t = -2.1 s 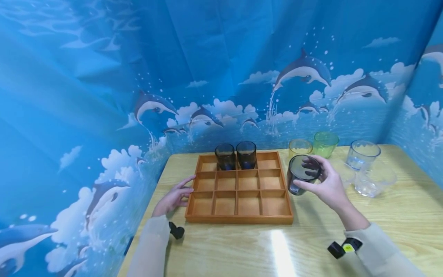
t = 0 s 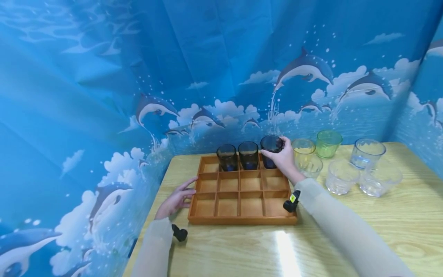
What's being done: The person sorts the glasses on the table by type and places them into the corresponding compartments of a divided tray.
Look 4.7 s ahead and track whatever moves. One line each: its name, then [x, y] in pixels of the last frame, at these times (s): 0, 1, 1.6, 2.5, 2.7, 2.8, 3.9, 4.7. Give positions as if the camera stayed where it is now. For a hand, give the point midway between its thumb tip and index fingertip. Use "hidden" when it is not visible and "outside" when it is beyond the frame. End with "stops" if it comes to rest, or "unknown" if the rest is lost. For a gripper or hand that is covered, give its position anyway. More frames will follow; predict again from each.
right hand: [271, 143] [272, 147] [276, 149] [276, 158] [276, 159] [276, 161] [313, 166] [311, 163]

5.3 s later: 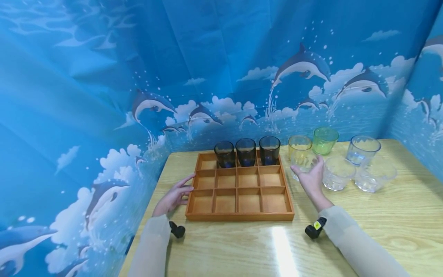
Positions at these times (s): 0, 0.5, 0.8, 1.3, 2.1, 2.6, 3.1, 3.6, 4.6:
clear glass: [305, 166] [304, 165] [303, 166] [299, 168] [287, 163] [270, 165] [251, 165] [235, 167] [224, 171]
right hand: [305, 160] [304, 161] [303, 163] [300, 164] [289, 160] [271, 163] [252, 164] [236, 165] [224, 169]

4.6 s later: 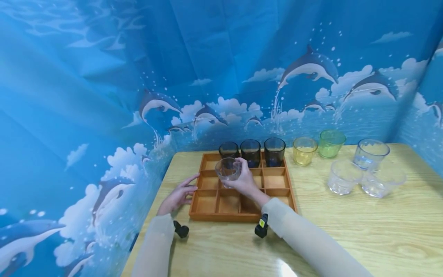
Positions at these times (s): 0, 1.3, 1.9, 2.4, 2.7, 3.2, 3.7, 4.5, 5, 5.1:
right hand: [228, 170] [234, 173] [239, 177] [246, 179] [253, 180] [266, 183] [285, 183] [312, 185] [330, 186] [334, 186]

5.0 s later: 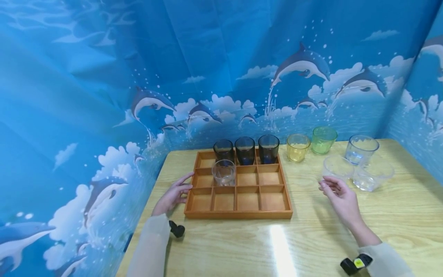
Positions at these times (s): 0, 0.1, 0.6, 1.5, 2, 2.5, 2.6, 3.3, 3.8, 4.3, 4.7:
clear glass: [336, 169] [336, 169] [336, 169] [336, 172] [334, 171] [327, 170] [325, 170] [312, 166] [298, 166] [276, 164] [264, 167]
right hand: [323, 181] [327, 181] [351, 175] [340, 168] [338, 166] [331, 166] [329, 166] [314, 164] [299, 163] [277, 164] [263, 167]

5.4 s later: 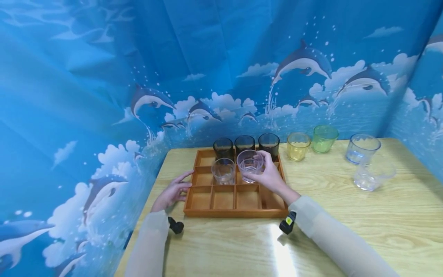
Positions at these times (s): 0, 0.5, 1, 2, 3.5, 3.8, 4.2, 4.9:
right hand: [250, 164] [247, 165] [247, 167] [249, 167] [264, 162] [277, 162] [296, 164] [344, 168]

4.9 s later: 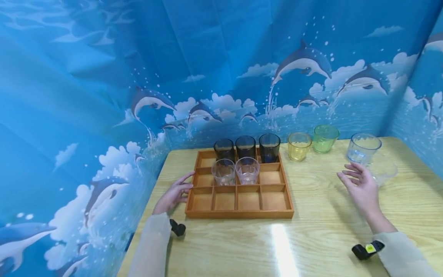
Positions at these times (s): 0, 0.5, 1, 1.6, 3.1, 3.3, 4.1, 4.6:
clear glass: [379, 170] [379, 170] [379, 170] [375, 173] [346, 176] [338, 174] [307, 170] [285, 165]
right hand: [345, 167] [390, 164] [392, 170] [381, 169] [351, 171] [343, 170] [310, 165] [289, 162]

